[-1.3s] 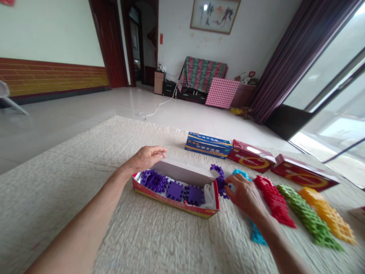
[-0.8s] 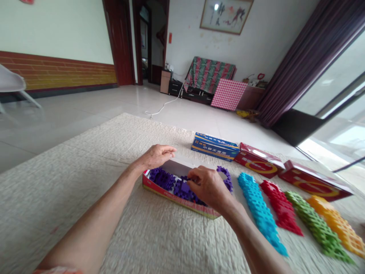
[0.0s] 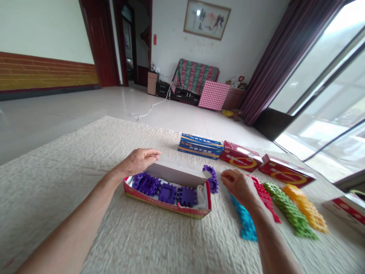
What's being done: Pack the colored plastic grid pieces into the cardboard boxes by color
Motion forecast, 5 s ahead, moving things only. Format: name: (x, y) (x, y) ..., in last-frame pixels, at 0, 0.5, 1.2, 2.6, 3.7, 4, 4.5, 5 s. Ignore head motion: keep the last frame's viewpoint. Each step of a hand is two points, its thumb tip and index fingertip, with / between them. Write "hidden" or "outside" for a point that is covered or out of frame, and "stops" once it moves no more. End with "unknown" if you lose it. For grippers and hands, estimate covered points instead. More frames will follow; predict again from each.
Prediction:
purple square grid piece: (213, 185) (214, 183) (221, 172) (186, 195) stops
purple square grid piece: hidden hidden hidden hidden (212, 182) (213, 186) (215, 199) (210, 175)
right hand: (223, 177)/(221, 178) (215, 182)/(212, 178) (223, 175)/(221, 170) (193, 187)/(193, 194) (217, 182)/(212, 177) (220, 185)/(216, 185) (216, 206)/(212, 198) (211, 183)/(212, 176)

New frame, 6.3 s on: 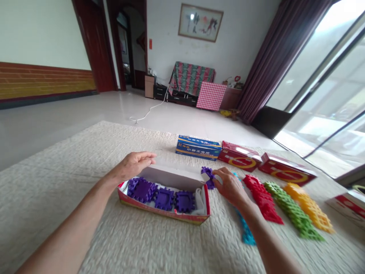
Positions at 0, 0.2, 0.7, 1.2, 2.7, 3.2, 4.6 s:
purple square grid piece: (211, 183) (211, 181) (216, 181) (185, 183) (165, 196) stops
purple square grid piece: hidden hidden hidden hidden (212, 176) (216, 198) (185, 201)
right hand: (215, 178)/(211, 174) (211, 179)/(207, 173) (220, 178)/(218, 178) (189, 184)/(188, 186) (210, 179)/(209, 172) (221, 192)/(220, 190) (201, 191)/(196, 177)

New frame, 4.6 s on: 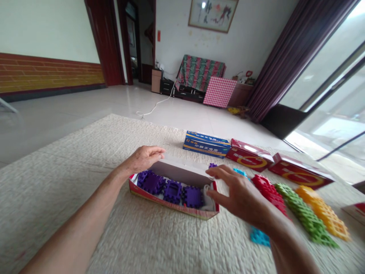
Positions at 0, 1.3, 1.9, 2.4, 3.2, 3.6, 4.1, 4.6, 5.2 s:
purple open-frame grid piece: hidden (210, 161) (159, 180) (150, 183) stops
purple open-frame grid piece: hidden hidden hidden (216, 172) (208, 168) (180, 188) (172, 190) stops
purple square grid piece: hidden hidden hidden hidden hidden (214, 172) (214, 172) (216, 172) (203, 184)
left hand: (162, 157)/(165, 153) (159, 152)/(164, 149) (156, 150)/(163, 147) (159, 151)/(163, 148) stops
right hand: (211, 188)/(205, 173) (208, 167)/(209, 160) (155, 184)/(153, 175) (224, 169)/(220, 164) (207, 176)/(204, 166) (177, 196)/(171, 186) (221, 166)/(219, 164) (218, 177)/(212, 169) (209, 194)/(200, 179)

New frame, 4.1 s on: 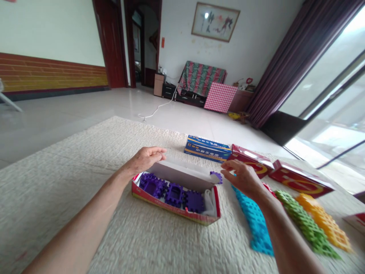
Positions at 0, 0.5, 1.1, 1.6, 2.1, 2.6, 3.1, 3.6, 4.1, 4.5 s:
red and green cardboard box: (176, 195) (176, 195) (176, 195) (176, 195) (176, 195) (176, 195) (176, 195) (176, 195) (188, 201) (200, 201)
purple square grid piece: (217, 177) (218, 177) (205, 188) (202, 200) stops
purple window grid piece: hidden hidden hidden (215, 176) (216, 176) (224, 174) (191, 182) (185, 192) stops
left hand: (164, 156)/(167, 152) (164, 156)/(167, 153) (164, 156)/(167, 152) (164, 156)/(167, 152) (165, 156)/(167, 152) (163, 156)/(167, 152) (162, 156)/(167, 152) (156, 147)/(159, 143) (155, 157)/(153, 152) (161, 157)/(166, 158)
right hand: (223, 171)/(221, 169) (219, 182)/(214, 174) (211, 199)/(203, 184) (218, 185)/(213, 179) (219, 182)/(213, 173) (223, 179)/(220, 170) (191, 192)/(185, 177) (214, 174)/(214, 164) (230, 185)/(218, 184) (244, 187)/(229, 188)

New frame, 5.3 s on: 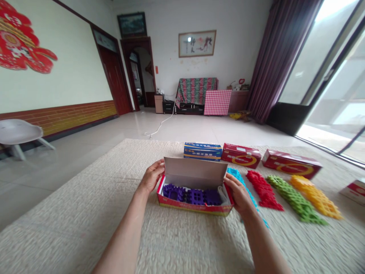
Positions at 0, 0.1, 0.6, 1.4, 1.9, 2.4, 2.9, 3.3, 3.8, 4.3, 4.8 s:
red and green cardboard box: (195, 193) (195, 193) (195, 195) (195, 195) (195, 195) (195, 195) (195, 195) (198, 196) (171, 171) (160, 152) (160, 149)
left hand: (166, 169)/(166, 161) (166, 171)/(166, 165) (165, 178)/(164, 179) (166, 177)/(165, 177) (160, 188)/(167, 178) (165, 191)/(168, 187) (169, 190)/(175, 182) (183, 207)/(189, 186) (164, 174)/(173, 166) (155, 153)/(162, 148) (187, 150)/(192, 145)
right hand: (224, 178)/(220, 172) (224, 180)/(221, 174) (233, 186)/(224, 179) (221, 196)/(216, 183) (220, 192)/(216, 183) (220, 199)/(218, 189) (216, 197)/(215, 189) (225, 191)/(224, 186) (194, 176)/(197, 169) (179, 165)/(178, 155) (203, 152)/(201, 148)

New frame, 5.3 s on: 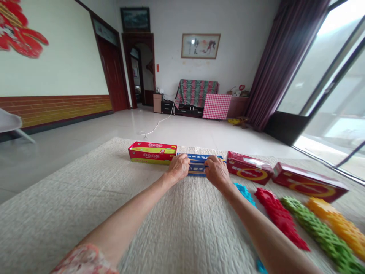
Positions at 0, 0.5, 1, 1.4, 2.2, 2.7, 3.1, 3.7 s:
blue cardboard box: (198, 165) (197, 203) (205, 211) (207, 212) (206, 223) (208, 222) (205, 219) (203, 208)
left hand: (189, 164)/(190, 167) (177, 209)/(182, 211) (184, 207)/(191, 201) (180, 207)/(190, 191) (187, 205)/(184, 179) (180, 186)/(180, 178) (175, 190)/(174, 174) (167, 193)/(180, 182)
right hand: (208, 167)/(204, 166) (210, 216)/(204, 213) (217, 217)/(213, 225) (231, 220)/(222, 198) (232, 201)/(231, 201) (238, 202)/(241, 178) (231, 208)/(231, 197) (249, 205)/(238, 194)

